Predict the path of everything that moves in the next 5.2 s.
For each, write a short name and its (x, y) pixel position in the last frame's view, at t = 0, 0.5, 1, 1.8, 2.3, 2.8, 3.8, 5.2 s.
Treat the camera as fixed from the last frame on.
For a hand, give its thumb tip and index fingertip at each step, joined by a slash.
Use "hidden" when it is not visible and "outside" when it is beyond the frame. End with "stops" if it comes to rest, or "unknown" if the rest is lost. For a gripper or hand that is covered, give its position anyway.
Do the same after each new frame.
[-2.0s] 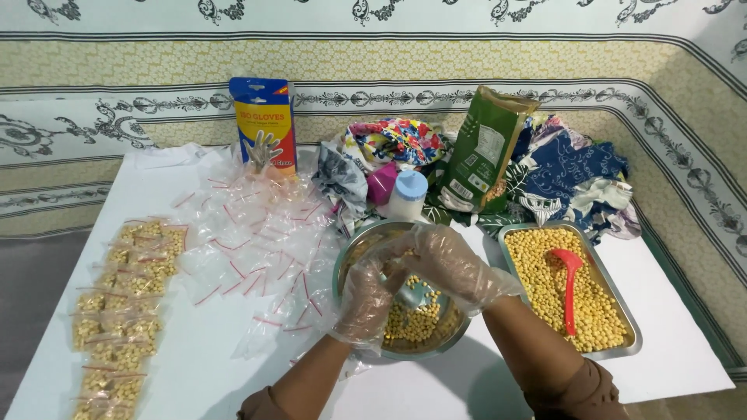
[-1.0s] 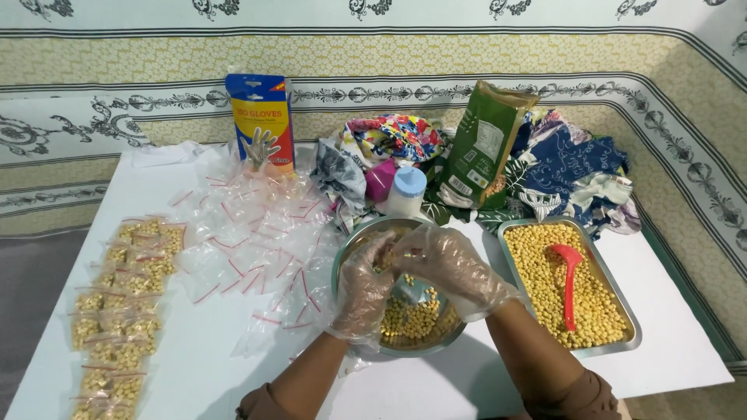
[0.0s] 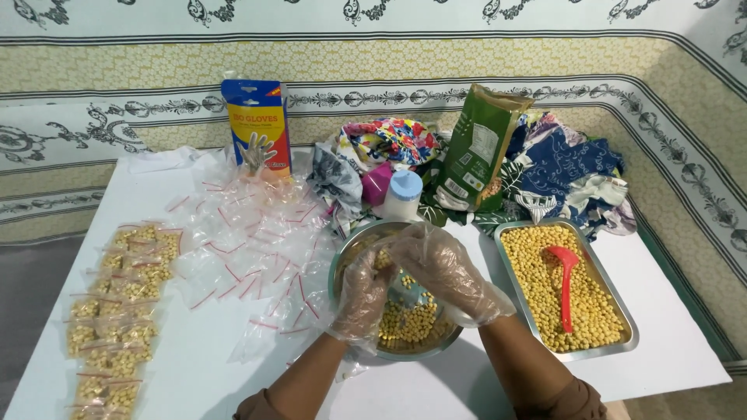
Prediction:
small clear zip bag of soybeans: (383, 259) (394, 258) (402, 268) (259, 293) (49, 354) (62, 369) hidden (50, 365)
left hand: (404, 254)/(403, 240) (395, 252)/(397, 243) (396, 253)/(395, 256) (246, 272)/(256, 273) (39, 334)/(37, 336) (32, 371)/(14, 356) (119, 299)/(95, 285) (200, 268)/(200, 270)
right hand: (394, 250)/(399, 247) (405, 248)/(403, 246) (409, 259)/(401, 250) (243, 281)/(242, 275) (43, 342)/(43, 337) (59, 349)/(59, 353) (118, 282)/(115, 270) (234, 248)/(225, 231)

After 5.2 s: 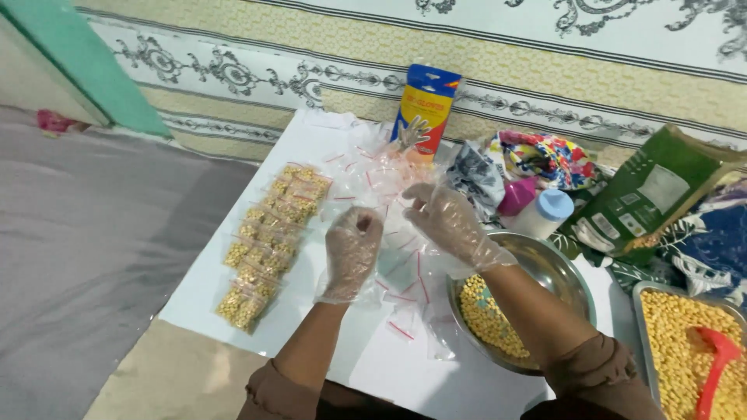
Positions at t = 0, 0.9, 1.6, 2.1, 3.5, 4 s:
small clear zip bag with red seal: (393, 218) (522, 252) (531, 263) (529, 268) (504, 268) (518, 277)
left hand: (381, 221)/(379, 223) (522, 255)/(515, 260) (529, 285)/(549, 252) (524, 293)/(538, 260) (531, 264)/(519, 242) (543, 290)/(537, 260)
right hand: (408, 215)/(403, 198) (524, 253)/(522, 251) (523, 261)/(526, 252) (525, 268)/(529, 259) (500, 319)/(491, 316) (552, 280)/(545, 273)

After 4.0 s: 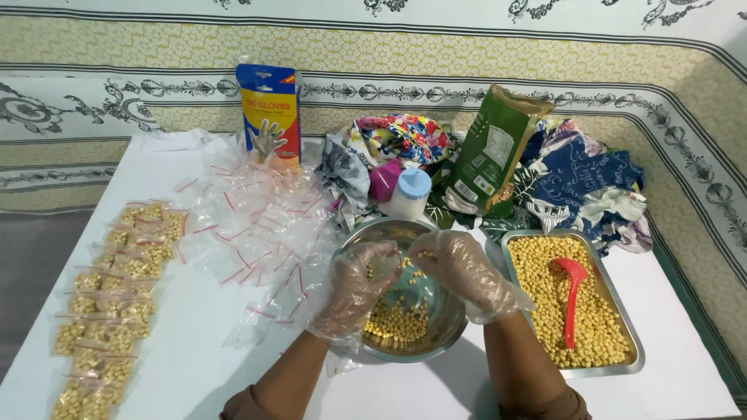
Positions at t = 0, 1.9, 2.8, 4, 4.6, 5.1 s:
small clear zip bag with red seal: (381, 267) (365, 257) (385, 272) (367, 255) (371, 261) (385, 271)
left hand: (405, 273)/(394, 245) (368, 243)/(363, 219) (420, 274)/(415, 244) (387, 245)/(376, 230) (393, 252)/(383, 233) (403, 270)/(397, 257)
right hand: (410, 262)/(405, 255) (376, 300)/(368, 304) (405, 261)/(401, 259) (395, 287)/(389, 285) (399, 269)/(391, 265) (400, 265)/(391, 259)

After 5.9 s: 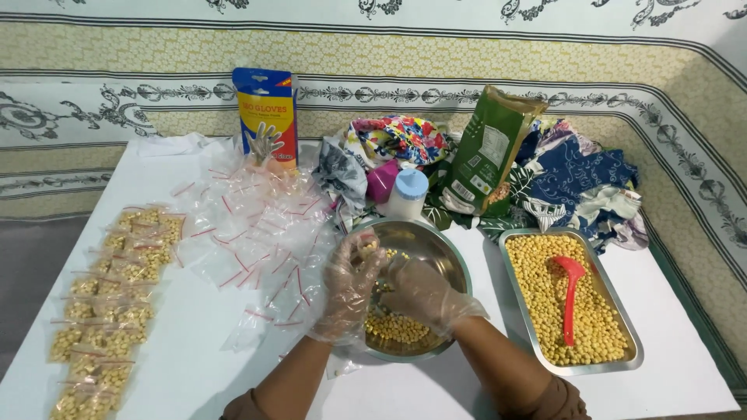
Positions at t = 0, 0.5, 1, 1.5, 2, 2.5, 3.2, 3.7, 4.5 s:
small clear zip bag with red seal: (366, 254) (362, 254) (378, 266) (382, 269) (374, 259) (374, 261) (390, 272) (383, 264) (387, 258)
left hand: (389, 250)/(378, 241) (381, 249)/(373, 239) (398, 261)/(393, 251) (403, 259)/(399, 254) (390, 257)/(381, 245) (393, 260)/(383, 249) (412, 275)/(400, 265) (402, 267)/(394, 253) (405, 260)/(398, 247)
right hand: (382, 294)/(376, 279) (402, 320)/(394, 322) (410, 262)/(403, 260) (394, 262)/(385, 258) (403, 295)/(397, 287) (393, 306)/(394, 307) (405, 266)/(393, 262) (392, 262)/(390, 256) (401, 251)/(395, 248)

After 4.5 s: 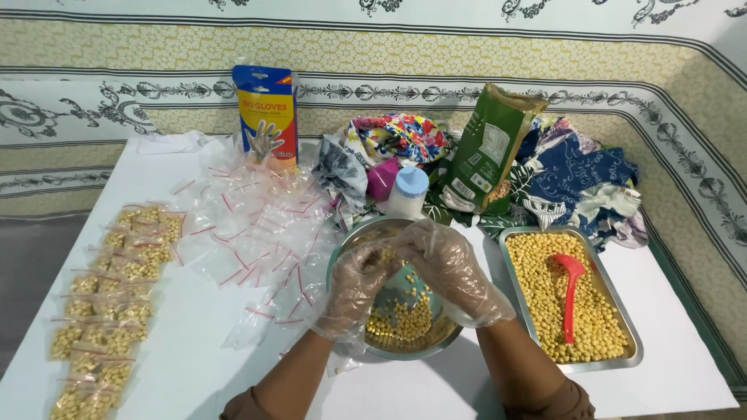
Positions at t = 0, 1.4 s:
left hand: (406, 257)/(398, 244) (388, 248)/(393, 251)
right hand: (401, 248)/(395, 245) (401, 259)/(401, 260)

